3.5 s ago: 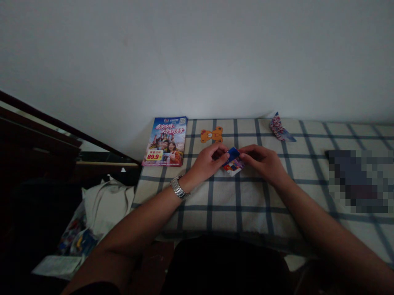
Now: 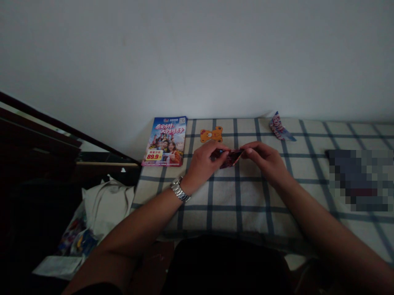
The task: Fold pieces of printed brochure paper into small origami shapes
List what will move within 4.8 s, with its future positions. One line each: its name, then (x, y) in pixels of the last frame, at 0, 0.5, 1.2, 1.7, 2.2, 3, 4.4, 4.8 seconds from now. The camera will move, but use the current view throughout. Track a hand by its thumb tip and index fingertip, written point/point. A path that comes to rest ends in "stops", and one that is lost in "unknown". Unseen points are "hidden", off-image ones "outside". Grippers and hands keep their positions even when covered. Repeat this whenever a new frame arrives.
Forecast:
folded colorful brochure paper: (232, 158) (236, 162) (238, 163) (238, 163) (244, 163) (241, 169) (234, 170) (230, 160)
left hand: (227, 153)/(227, 151) (230, 156)/(229, 155) (231, 156)/(229, 157) (230, 156)/(228, 157) (237, 166)/(237, 161) (237, 160)/(234, 162) (236, 159)/(232, 159) (227, 147)/(222, 150)
right hand: (245, 151)/(243, 151) (243, 154)/(244, 151) (243, 155)/(244, 153) (244, 153)/(244, 153) (244, 152)/(244, 151) (241, 158)/(240, 157) (237, 162)/(236, 161) (238, 159)/(238, 155)

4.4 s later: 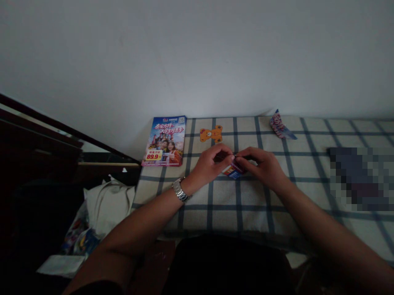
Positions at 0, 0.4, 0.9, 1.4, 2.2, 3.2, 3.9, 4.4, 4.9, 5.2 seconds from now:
folded colorful brochure paper: (234, 169) (230, 159) (235, 163) (234, 164) (233, 163) (233, 162) (236, 167) (238, 164) (238, 160) (238, 154)
left hand: (236, 158)/(232, 158) (226, 146)/(221, 149) (233, 155)/(234, 153) (233, 156)/(233, 154) (230, 150)/(226, 156) (231, 152)/(229, 156) (234, 156)/(232, 161) (233, 157)/(229, 162) (233, 153)/(230, 155) (234, 157)/(230, 161)
right hand: (237, 161)/(236, 160) (238, 158)/(238, 154) (239, 155)/(240, 155) (239, 156)/(239, 156) (239, 155)/(241, 158) (240, 154)/(241, 158) (240, 154)/(241, 157) (244, 149)/(243, 153) (241, 152)/(244, 151) (246, 148)/(250, 149)

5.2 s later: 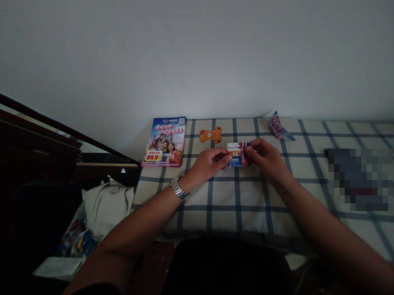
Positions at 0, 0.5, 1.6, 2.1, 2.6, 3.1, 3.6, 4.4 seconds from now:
folded colorful brochure paper: (238, 155) (237, 154) (236, 150) (237, 150) (236, 155) (234, 155) (233, 155) (228, 150)
left hand: (234, 158)/(230, 162) (231, 156)/(225, 163) (228, 152)/(225, 156) (226, 153)/(227, 150) (222, 154)/(231, 152) (231, 165)/(233, 160) (231, 168)/(233, 159) (228, 162)/(227, 152)
right hand: (245, 149)/(249, 150) (244, 150)/(246, 150) (242, 153)/(249, 150) (242, 154)/(247, 151) (245, 158)/(243, 154) (244, 155)/(236, 152) (242, 156)/(234, 152) (242, 162)/(234, 157)

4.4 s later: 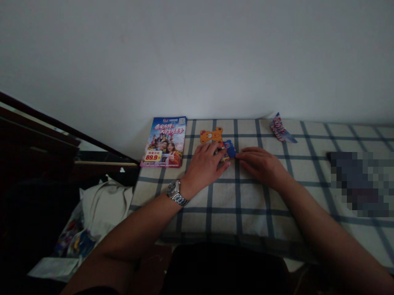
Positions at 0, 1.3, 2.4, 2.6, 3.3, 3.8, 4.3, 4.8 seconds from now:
folded colorful brochure paper: (228, 151) (231, 157) (233, 159) (233, 160) (232, 162) stops
left hand: (229, 163)/(227, 153) (229, 166)/(231, 162) (228, 164)/(227, 160) (229, 161)/(228, 158) (226, 158)/(227, 153) (230, 159)/(230, 155) stops
right hand: (243, 163)/(234, 158) (239, 166)/(234, 164) (241, 158)/(239, 159) (241, 157)/(240, 157) (240, 155)/(238, 153) (237, 155)/(235, 154) (236, 156)/(232, 150) (236, 159)/(236, 152)

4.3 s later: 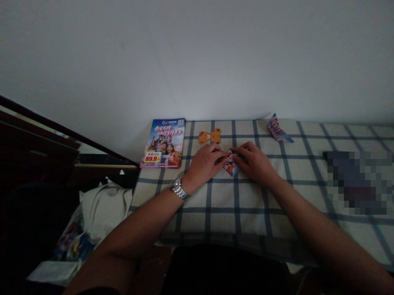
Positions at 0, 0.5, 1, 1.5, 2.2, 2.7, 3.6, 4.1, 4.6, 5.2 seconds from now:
left hand: (228, 159)/(229, 155) (228, 160)/(228, 156) (228, 158)/(230, 153) (230, 159)/(232, 156) (227, 151)/(228, 150) (226, 151)/(224, 153) (230, 154)/(226, 155) (230, 154)/(226, 155) (230, 154)/(227, 154) (231, 157)/(229, 154)
right hand: (235, 157)/(230, 150) (235, 159)/(234, 153) (237, 158)/(240, 151) (235, 159)/(236, 159) (241, 153)/(242, 156) (240, 155)/(240, 157) stops

